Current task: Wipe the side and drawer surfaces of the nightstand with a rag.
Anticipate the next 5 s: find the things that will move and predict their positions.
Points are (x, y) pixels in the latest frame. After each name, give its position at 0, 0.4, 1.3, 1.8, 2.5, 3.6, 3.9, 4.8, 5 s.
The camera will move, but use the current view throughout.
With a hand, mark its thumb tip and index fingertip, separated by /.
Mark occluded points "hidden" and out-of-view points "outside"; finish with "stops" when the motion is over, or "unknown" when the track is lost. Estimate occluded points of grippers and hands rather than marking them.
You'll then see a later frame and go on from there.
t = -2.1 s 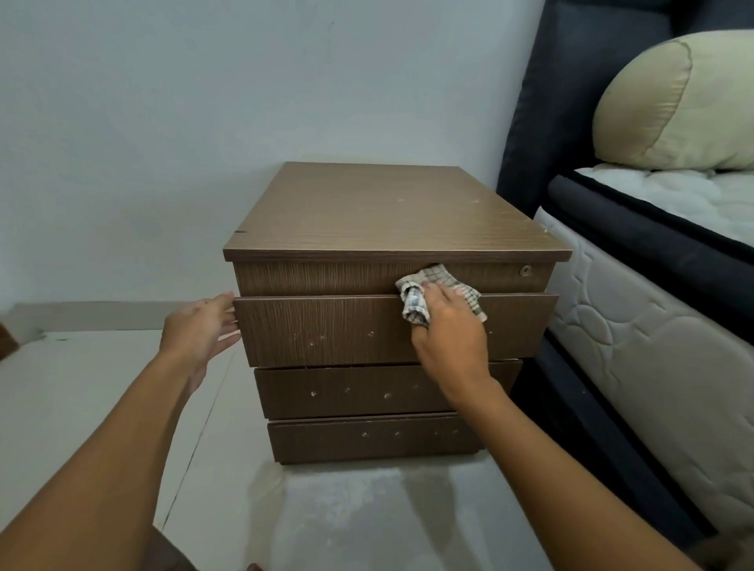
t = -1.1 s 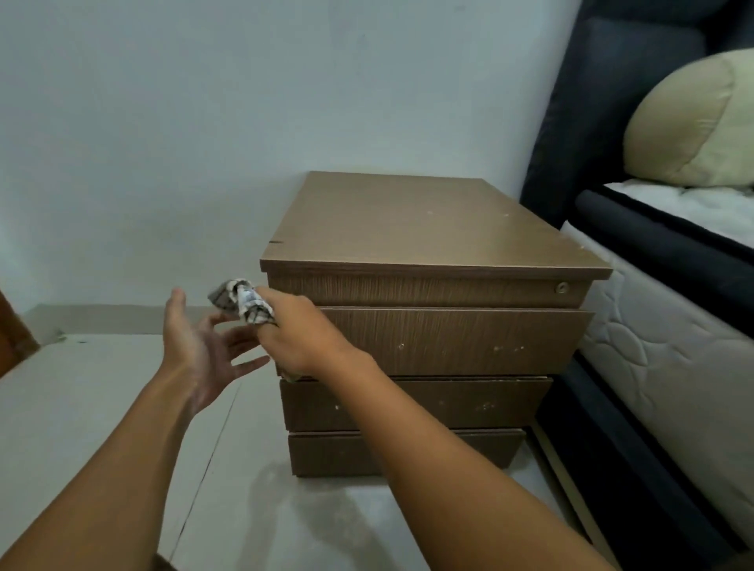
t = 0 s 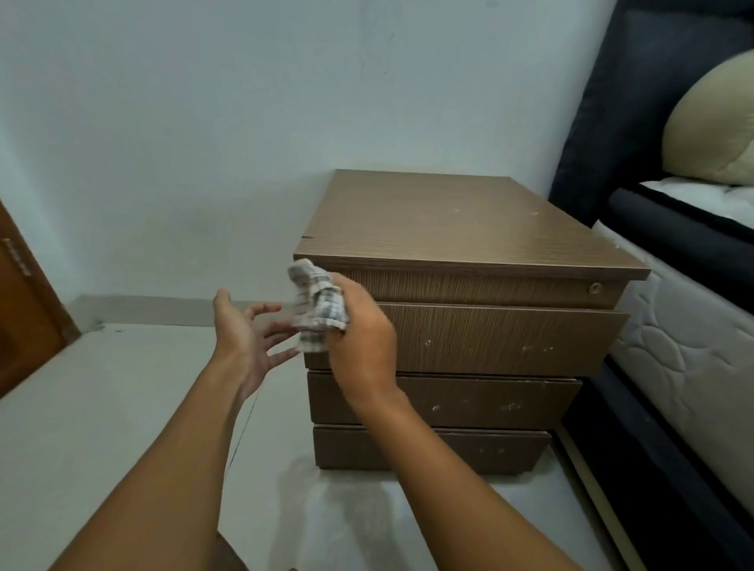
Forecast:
checkered rag: (316, 304) (340, 356) (621, 391) (598, 357) (450, 349) (327, 380) (462, 324) (527, 184) (520, 194)
tall brown wooden drawer: (459, 339) (459, 340) (467, 342) (456, 337) (517, 308) stops
left hand: (231, 289)/(284, 303) (298, 303)/(305, 309) (311, 296)/(313, 316) (305, 302)/(312, 325) (291, 308)/(304, 316) (296, 289)/(295, 297) (406, 254)/(384, 230) (511, 253)/(493, 236) (512, 254)/(495, 237)
right hand: (322, 306)/(329, 274) (353, 350)/(346, 327) (627, 384)/(643, 380) (586, 346)/(605, 346) (412, 373)/(439, 334) (347, 347)/(335, 345) (474, 289)/(458, 294) (538, 181)/(534, 187) (524, 196)/(521, 206)

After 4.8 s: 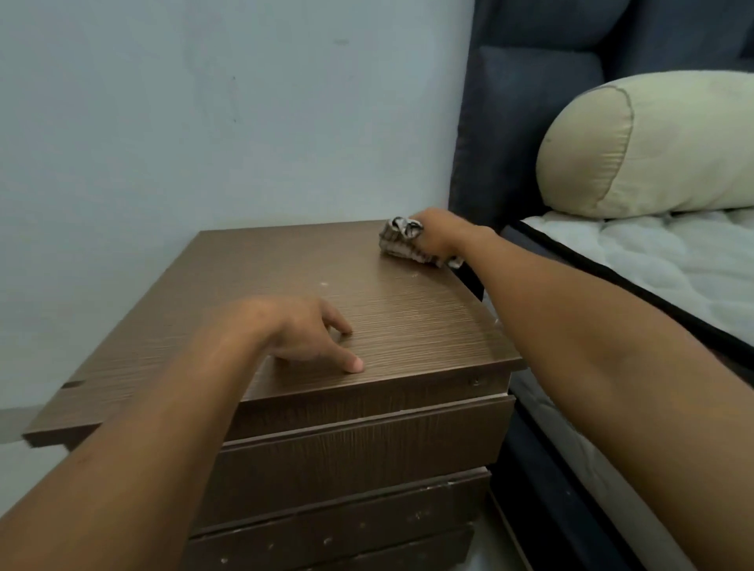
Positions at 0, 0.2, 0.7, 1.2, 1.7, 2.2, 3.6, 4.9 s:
checkered rag: (404, 240) (398, 252) (434, 371) (458, 257) (522, 355) (455, 338) (516, 503) (338, 533)
brown wooden drawer with chipped edge: (342, 527) (342, 527) (342, 527) (342, 527) (342, 527) (342, 527) (324, 542) (325, 555)
left hand: (366, 360)/(356, 325) (367, 362)/(358, 326) (367, 363)/(358, 328) (365, 365)/(357, 328) (366, 365)/(356, 329) (360, 358)/(346, 336) (133, 545)/(144, 544) outside/(133, 566)
right hand: (415, 237)/(413, 241) (402, 256)/(403, 265) (442, 383)/(447, 377) (444, 275)/(448, 271) (536, 361)/(530, 381) (483, 362)/(465, 355) (520, 518)/(518, 492) outside/(319, 512)

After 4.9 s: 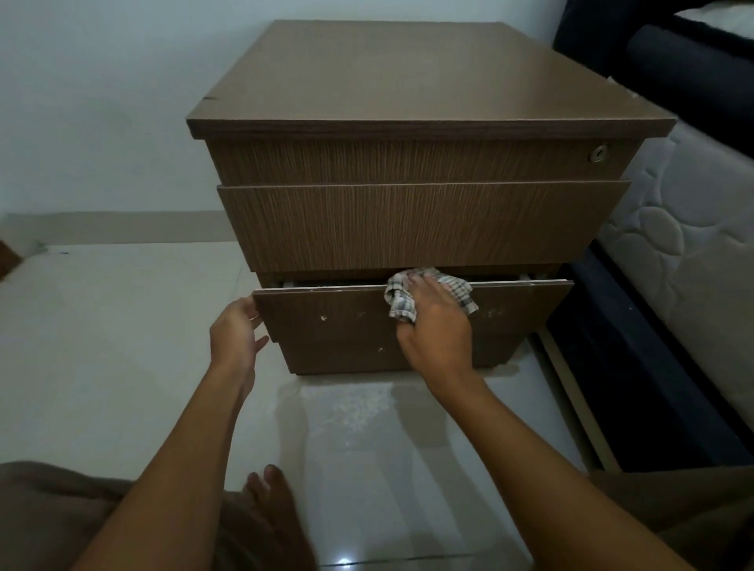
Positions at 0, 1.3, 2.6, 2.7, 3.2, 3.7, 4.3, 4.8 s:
checkered rag: (426, 292) (379, 361) (473, 311) (452, 314) (334, 320) (248, 383) (255, 372) (419, 385)
left hand: (244, 301)/(259, 294) (261, 311)/(254, 305) (262, 309)/(258, 295) (260, 310)/(261, 294) (249, 296)/(266, 292) (232, 302)/(261, 294) (231, 309)/(255, 296) (286, 337)/(280, 336)
right hand: (405, 320)/(410, 276) (392, 341)/(393, 337) (431, 319)/(469, 297) (412, 327)/(450, 296) (300, 345)/(329, 299) (268, 362)/(258, 356) (275, 342)/(265, 346) (423, 370)/(426, 373)

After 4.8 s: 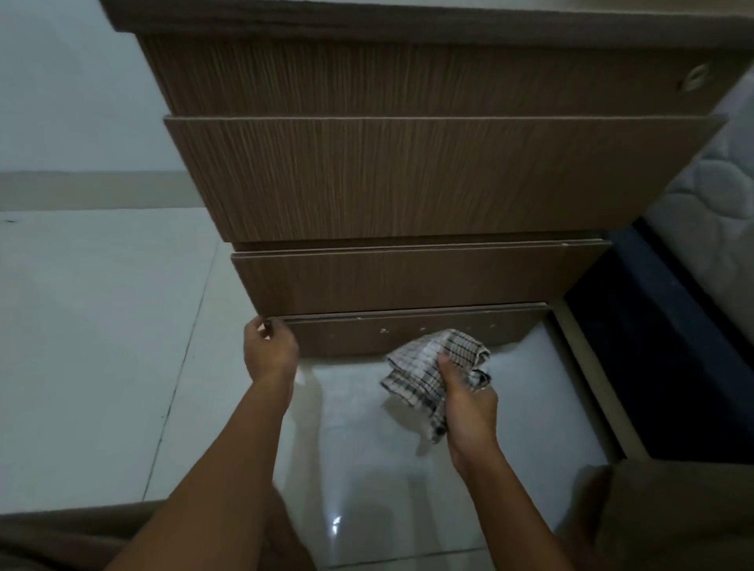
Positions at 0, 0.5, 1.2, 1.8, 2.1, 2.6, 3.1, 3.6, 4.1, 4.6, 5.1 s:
checkered rag: (434, 373) (560, 337) (543, 328) (529, 330) (581, 328) (494, 329) (383, 336) (229, 350) (438, 389) (521, 372) (505, 340)
brown wooden drawer with white rim: (403, 330) (410, 334) (415, 347) (415, 349) (415, 346) (415, 347) (410, 345) (409, 343) (405, 345) (412, 332) (404, 332)
left hand: (276, 319)/(268, 317) (276, 322)/(269, 325) (270, 331)/(265, 334) (271, 331)/(268, 335) (272, 330)/(268, 333) (272, 330)/(269, 334) (249, 346)/(269, 338) (227, 356)/(256, 346) (273, 335)/(275, 342) (277, 321)/(276, 328) (275, 320)/(270, 331)
right hand: (438, 357)/(441, 358) (561, 347)/(564, 329) (518, 353)/(524, 311) (505, 356)/(506, 315) (581, 343)/(603, 310) (474, 359)/(477, 319) (355, 366)/(358, 323) (234, 342)/(217, 343) (451, 374)/(441, 376) (522, 365)/(526, 374) (505, 327)/(496, 333)

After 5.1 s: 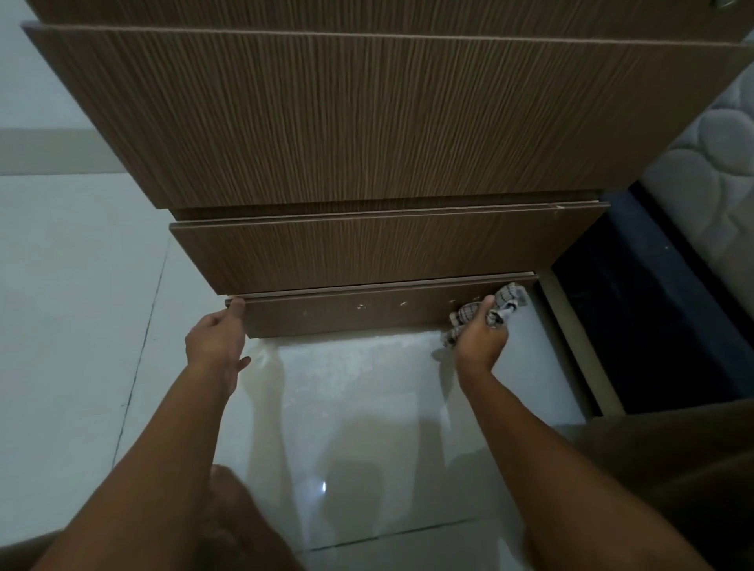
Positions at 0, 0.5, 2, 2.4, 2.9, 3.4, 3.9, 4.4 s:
checkered rag: (489, 313) (402, 321) (249, 338) (239, 344) (253, 317) (195, 91) hidden outside
brown wooden drawer with white rim: (381, 308) (382, 307) (396, 312) stops
left hand: (236, 299)/(233, 311) (238, 294)/(242, 311) (191, 302)/(227, 311) (185, 326)/(208, 327) (201, 310)/(210, 301) outside/(198, 53) unknown
right hand: (489, 299)/(479, 306) (378, 309)/(405, 308) (241, 326)/(235, 323) (235, 337)/(217, 334) (225, 283)/(214, 287) outside unknown

